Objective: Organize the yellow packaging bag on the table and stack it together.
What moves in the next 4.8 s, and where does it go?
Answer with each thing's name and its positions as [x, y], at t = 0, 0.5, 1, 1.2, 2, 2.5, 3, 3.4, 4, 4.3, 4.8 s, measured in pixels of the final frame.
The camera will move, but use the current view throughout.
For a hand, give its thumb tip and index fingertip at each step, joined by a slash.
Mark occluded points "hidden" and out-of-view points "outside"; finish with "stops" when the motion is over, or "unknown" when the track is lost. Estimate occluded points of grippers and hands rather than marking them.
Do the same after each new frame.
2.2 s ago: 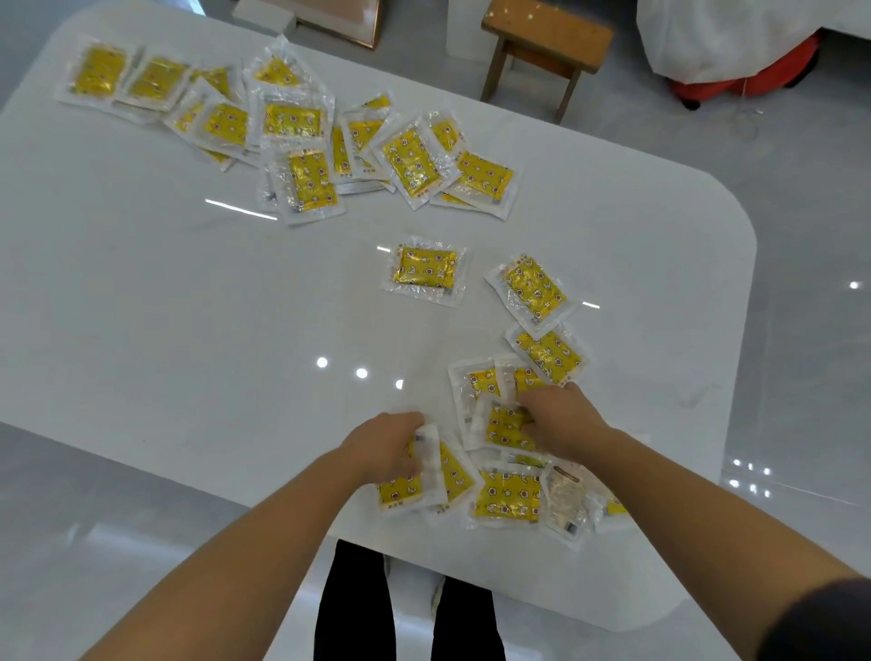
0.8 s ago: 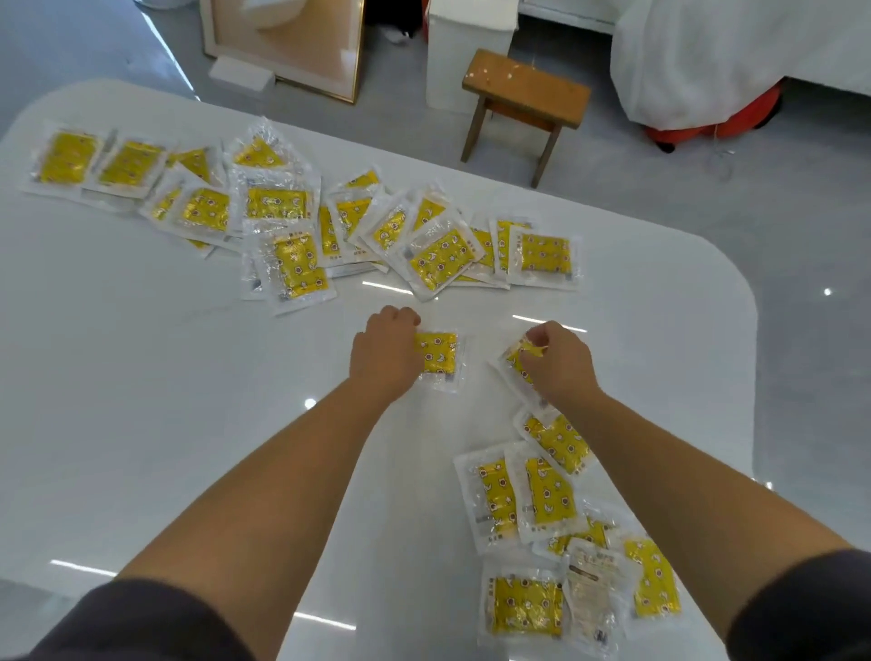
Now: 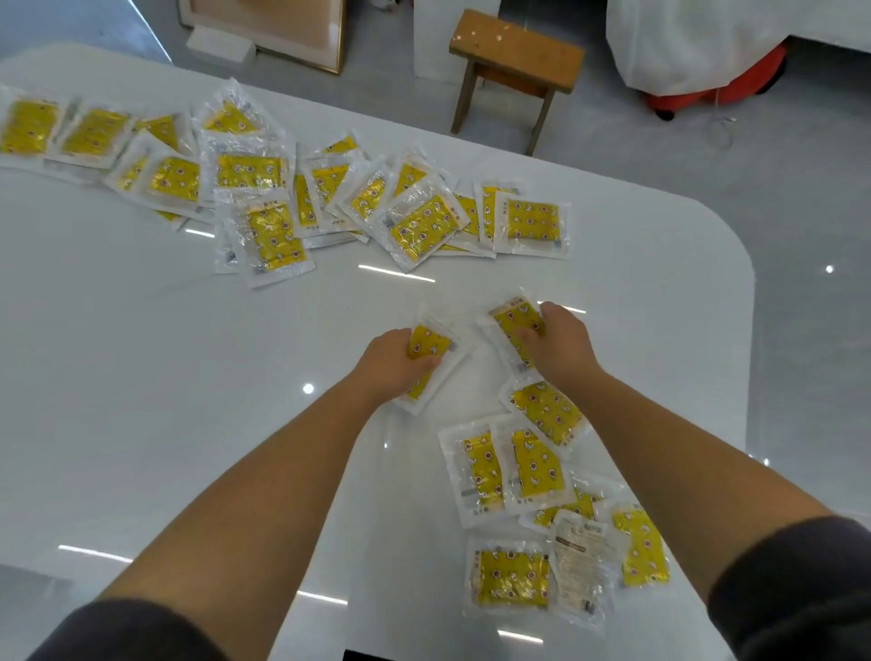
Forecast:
yellow packet: [427, 360] [486, 455] [454, 386] [461, 321] [404, 191] stops
yellow packet: [517, 331] [540, 416] [548, 362] [543, 331] [495, 214] stops
yellow packet: [546, 410] [523, 387] [537, 372] [527, 337] [527, 239] stops
yellow packet: [478, 470] [492, 500] [403, 382] [415, 335] [435, 231] stops
yellow packet: [535, 463] [535, 463] [535, 463] [535, 463] [535, 463] [534, 464] [592, 479] [628, 529] [627, 498] [641, 450] [649, 508]
yellow packet: [512, 577] [512, 577] [512, 577] [512, 577] [512, 577] [519, 578] [526, 566] [571, 527] [503, 489] [444, 452] [520, 540]
yellow packet: [640, 547] [640, 547] [640, 547] [640, 547] [640, 547] [640, 547] [640, 547] [640, 547] [640, 547] [608, 503] [606, 554]
yellow packet: [569, 507] [569, 507] [569, 507] [569, 507] [569, 507] [569, 507] [569, 507] [590, 503] [542, 491] [472, 435] [553, 514]
left hand: [436, 355]/[428, 354] [473, 453]/[475, 433] [417, 373]/[420, 361] [422, 326]/[416, 314] [469, 432]/[460, 424] [512, 571]/[497, 519] [527, 571]/[516, 537] [564, 526]/[564, 500] [505, 488]/[500, 464] [450, 451]/[448, 437] [522, 539]/[524, 530]
right hand: [521, 327]/[534, 335] [549, 414]/[556, 392] [557, 352]/[576, 328] [552, 320]/[574, 311] [547, 404]/[548, 382] [528, 461]/[567, 442] [592, 482]/[599, 478] [633, 524]/[633, 508] [637, 495]/[645, 490] [645, 453]/[658, 449] [656, 521]/[641, 499]

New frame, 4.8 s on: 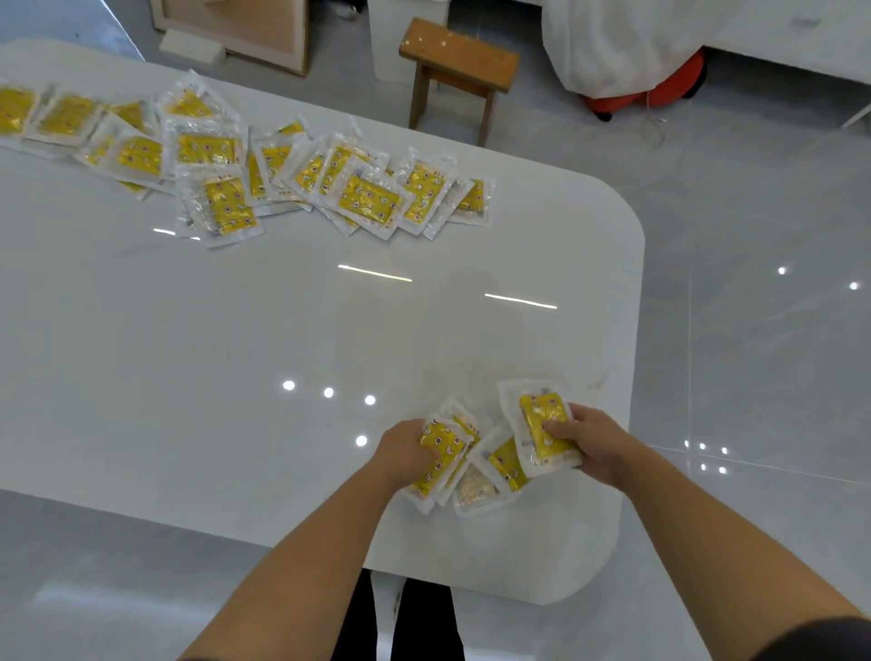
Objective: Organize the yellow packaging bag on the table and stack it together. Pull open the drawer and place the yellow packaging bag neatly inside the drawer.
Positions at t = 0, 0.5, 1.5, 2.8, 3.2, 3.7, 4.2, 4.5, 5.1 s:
yellow packet: [542, 424] [502, 442] [495, 244] stops
yellow packet: [437, 457] [453, 434] [411, 226] [412, 250] stops
yellow packet: [506, 463] [478, 477] [450, 242] stops
yellow packet: [461, 429] [462, 408] [401, 197] stops
left hand: [434, 449]/[438, 445] [443, 437]/[442, 432] [413, 243]/[394, 243] [515, 301]/[493, 287] [552, 251]/[528, 241] [536, 167]/[517, 167] [479, 80]/[464, 88] [439, 51]/[423, 65] [376, 89]/[364, 110]
right hand: [542, 429]/[534, 416] [506, 455]/[498, 438] [484, 262]/[488, 257] [549, 289]/[534, 277] [567, 233]/[549, 227] [552, 150]/[535, 153] [489, 61]/[477, 70] [439, 35]/[427, 48] [362, 80]/[353, 98]

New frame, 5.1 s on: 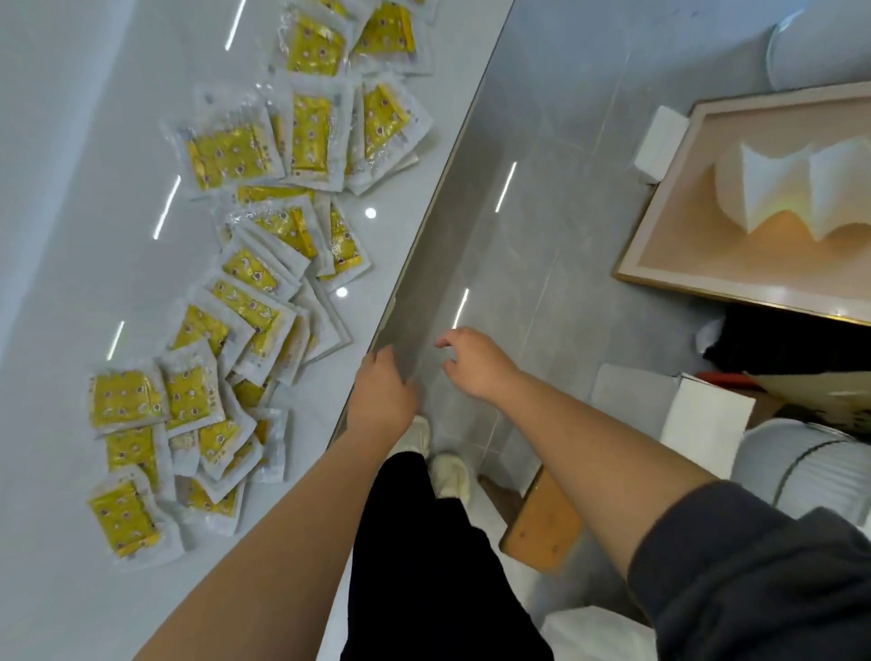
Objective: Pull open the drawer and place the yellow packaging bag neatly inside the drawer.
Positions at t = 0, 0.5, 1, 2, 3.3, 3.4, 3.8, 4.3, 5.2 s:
white drawer: [392, 307] [392, 307] [385, 326] [433, 337] [467, 336] stops
yellow packet: [125, 397] [125, 397] [125, 397] [125, 397] [125, 397] [125, 397] [135, 395] [148, 412] hidden
yellow packet: [189, 393] [189, 393] [189, 393] [189, 393] [189, 393] [189, 393] [210, 397] [208, 396] hidden
stack of yellow packets: hidden hidden hidden hidden [231, 435] [231, 435] [238, 442] [260, 427] [356, 447]
left hand: [406, 379]/[394, 356] [396, 370]/[376, 331] [393, 375]/[369, 339] [438, 420]/[431, 387] [206, 434]/[171, 396] [209, 419]/[165, 374] [223, 426]/[192, 377] [200, 426]/[202, 394] [281, 413]/[301, 389]
right hand: [447, 360]/[437, 342] [430, 332]/[395, 306] [411, 321]/[386, 306] [459, 344]/[453, 334] [274, 429]/[281, 403] [256, 423]/[269, 399] [237, 416]/[260, 432] [278, 412]/[288, 418] [363, 450]/[347, 437]

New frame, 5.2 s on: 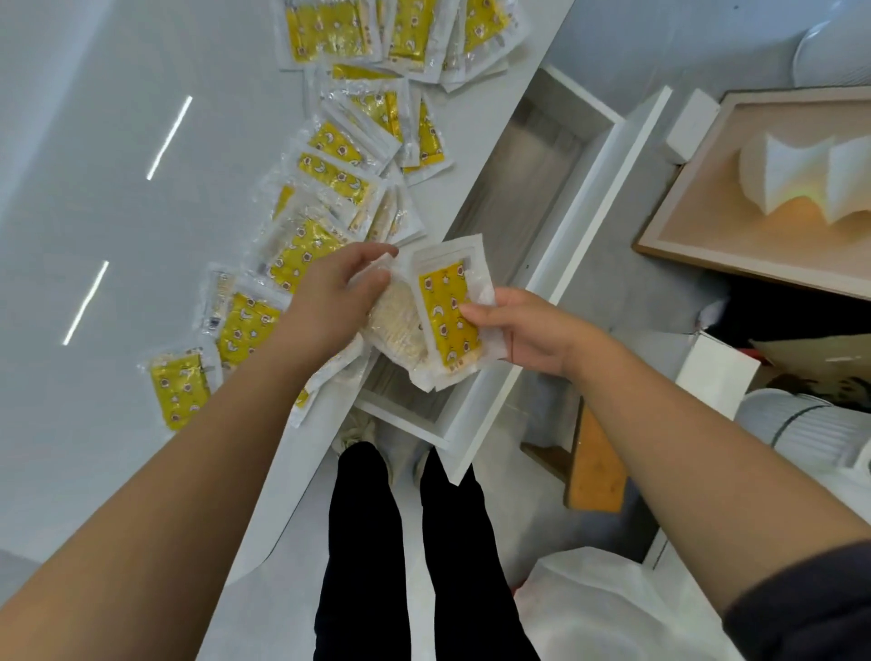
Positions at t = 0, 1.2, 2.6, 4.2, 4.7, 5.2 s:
stack of yellow packets: [448, 313] [441, 304] [437, 285] [446, 334] [440, 346] [416, 347]
stack of yellow packets: [305, 249] [314, 239] [283, 224] [430, 371] [426, 380] [394, 393]
left hand: [382, 269]/[400, 252] [321, 266]/[291, 233] [294, 198]/[249, 195] [406, 375]/[392, 372] [411, 384]/[381, 356] [387, 378]/[398, 378]
right hand: [458, 313]/[438, 306] [436, 311]/[426, 298] [431, 292]/[422, 279] [466, 330]/[449, 305] [469, 330]/[452, 311] [424, 322]/[413, 321]

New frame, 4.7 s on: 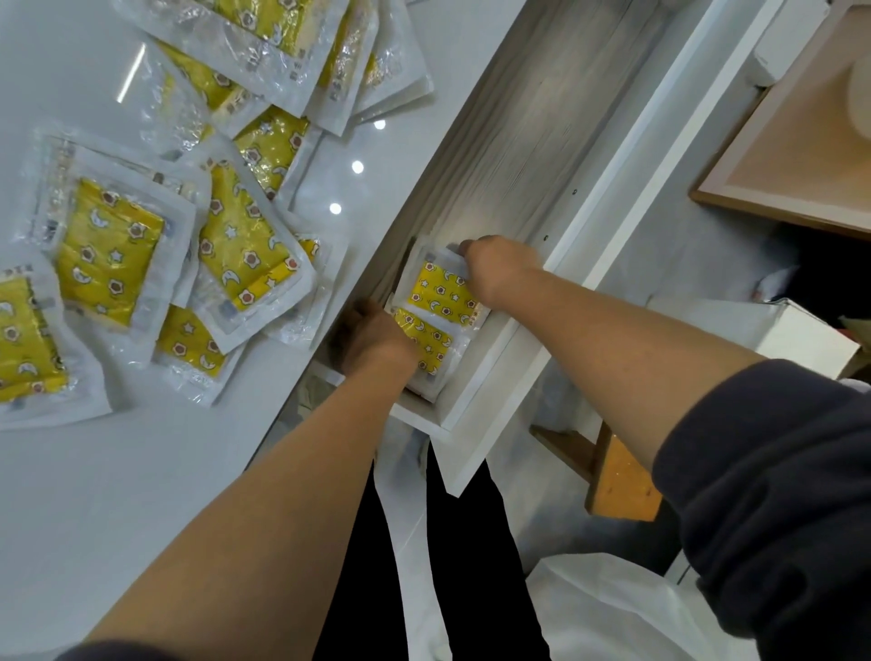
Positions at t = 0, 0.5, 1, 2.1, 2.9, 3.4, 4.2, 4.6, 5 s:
stack of yellow packets: [444, 292] [463, 288] stops
stack of yellow packets: [245, 245] [245, 245] [220, 230] [298, 245] [412, 234] [408, 216] [406, 221] [443, 214] [519, 190]
stack of yellow packets: [109, 251] [109, 251] [115, 221] [118, 201] [274, 208] [330, 225] [286, 245] [287, 229] [298, 214]
left hand: [400, 349]/[362, 307] [355, 336]/[373, 337] [168, 242]/[92, 190] [179, 145]/[89, 128] [263, 150]/[294, 158] [355, 147]/[410, 171] [334, 231]/[324, 185] [321, 202]/[311, 170] [309, 210]/[331, 175]
right hand: [484, 277]/[462, 252] [420, 242]/[402, 243] [233, 241]/[280, 201] [308, 250]/[306, 232] [387, 231]/[376, 212] [391, 216]/[359, 194] [446, 216]/[440, 213] [443, 212]/[444, 196] [509, 191]/[502, 165]

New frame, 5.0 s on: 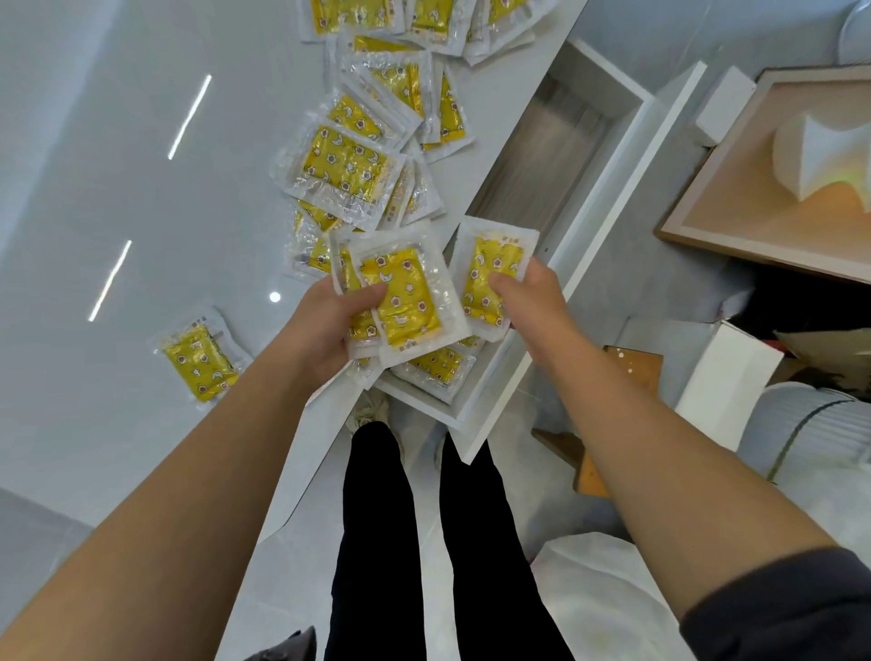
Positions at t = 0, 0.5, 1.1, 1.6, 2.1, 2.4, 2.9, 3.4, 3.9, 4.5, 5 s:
stack of yellow packets: [491, 278] [464, 294] [463, 274] [512, 265] [548, 202] [522, 214] [510, 216] [505, 231] [498, 237] [507, 228] [511, 223]
stack of yellow packets: [381, 296] [361, 289] [361, 192] [348, 186] [504, 267] [485, 265] [488, 266] [490, 278] [491, 282] [491, 275] [506, 267]
left hand: [386, 293]/[395, 273] [364, 274]/[370, 272] [354, 198]/[368, 166] [346, 164]/[341, 159] [494, 260]/[473, 246] [473, 270]/[454, 271] [459, 258]/[450, 230] [473, 276]/[477, 246] [471, 274]/[461, 246] [474, 248]/[473, 251] [486, 255]/[487, 251]
right hand: [488, 274]/[484, 260] [457, 290]/[457, 275] [458, 269]/[460, 254] [505, 262]/[508, 248] [550, 199]/[544, 191] [537, 204]/[526, 190] [523, 206]/[516, 185] [523, 224]/[515, 197] [519, 234]/[502, 201] [536, 218]/[528, 208] [533, 226]/[521, 207]

